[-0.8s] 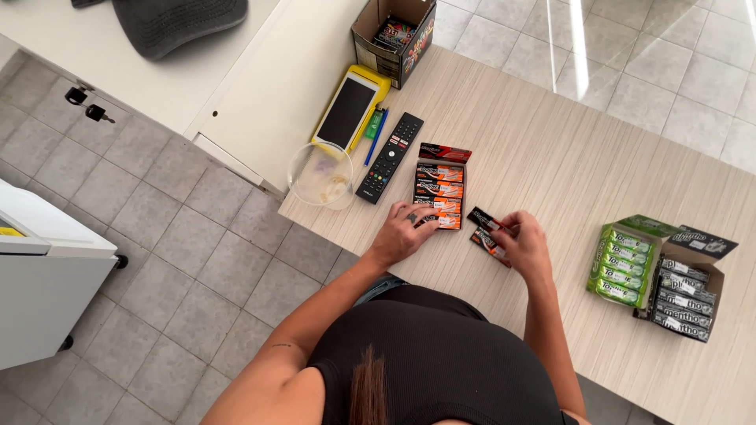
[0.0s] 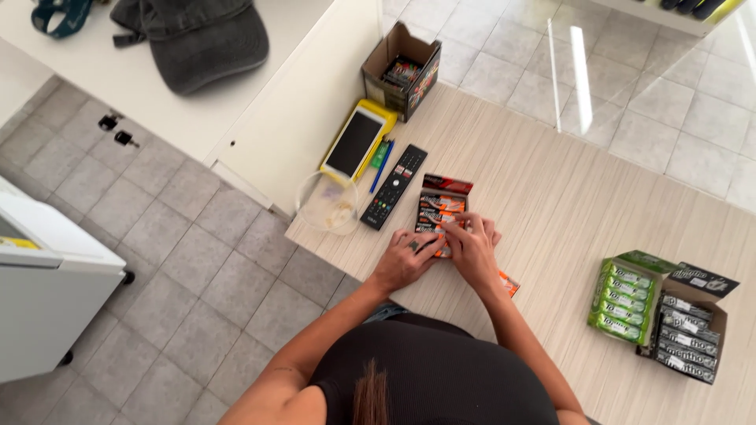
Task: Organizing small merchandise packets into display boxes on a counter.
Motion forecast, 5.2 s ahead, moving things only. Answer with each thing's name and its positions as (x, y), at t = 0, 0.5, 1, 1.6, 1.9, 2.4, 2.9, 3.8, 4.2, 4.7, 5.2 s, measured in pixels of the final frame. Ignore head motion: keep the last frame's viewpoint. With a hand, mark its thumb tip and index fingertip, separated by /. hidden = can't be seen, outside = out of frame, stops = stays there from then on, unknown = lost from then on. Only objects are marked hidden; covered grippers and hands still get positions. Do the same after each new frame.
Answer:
orange and black display box: (442, 216) (442, 216) (442, 216) (442, 216) (442, 216) (462, 218) (464, 222) (509, 185) (466, 106) (448, 98) (442, 102)
black and orange candy packet: (503, 281) (491, 269) (476, 215) (441, 217) (441, 217) hidden hidden hidden hidden hidden hidden
left hand: (440, 256)/(443, 243) (440, 257)/(445, 241) (438, 258)/(444, 241) (436, 257)/(445, 240) (435, 258)/(445, 240) (452, 260)/(467, 240) (438, 231)/(452, 223) (487, 204)/(500, 166) (462, 137)/(447, 109) (442, 126)/(431, 100) (480, 170)/(477, 132)
right hand: (447, 237)/(443, 228) (493, 288)/(506, 273) (483, 222)/(484, 210) (448, 223)/(446, 218) (447, 220)/(448, 213) (469, 236)/(497, 201) (456, 264)/(495, 216) (507, 230)/(535, 191) (508, 246)/(527, 227) (509, 243)/(524, 226) (515, 254)/(534, 231)

